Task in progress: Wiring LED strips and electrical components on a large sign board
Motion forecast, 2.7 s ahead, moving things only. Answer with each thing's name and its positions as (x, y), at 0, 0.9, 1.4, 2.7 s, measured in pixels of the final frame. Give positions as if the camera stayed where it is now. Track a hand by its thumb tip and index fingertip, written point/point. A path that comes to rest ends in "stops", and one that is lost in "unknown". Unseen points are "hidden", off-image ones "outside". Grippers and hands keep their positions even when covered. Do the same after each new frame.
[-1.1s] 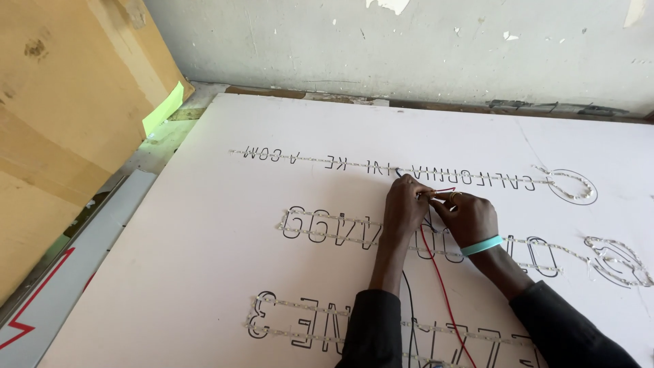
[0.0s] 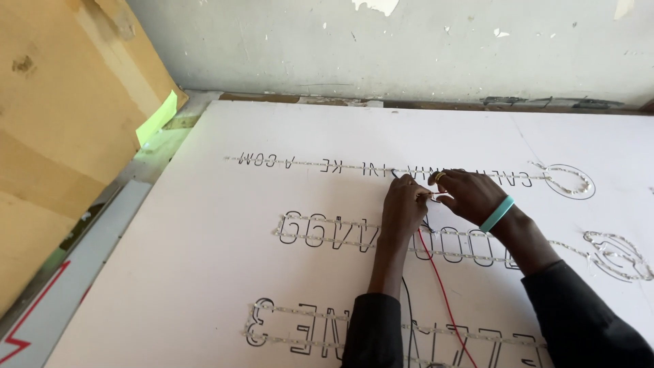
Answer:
red electrical wire: (430, 258) (415, 256) (418, 260) (420, 261)
right hand: (440, 203)/(440, 193) (438, 190)/(436, 189) (431, 196)/(430, 194) (449, 189)/(439, 195)

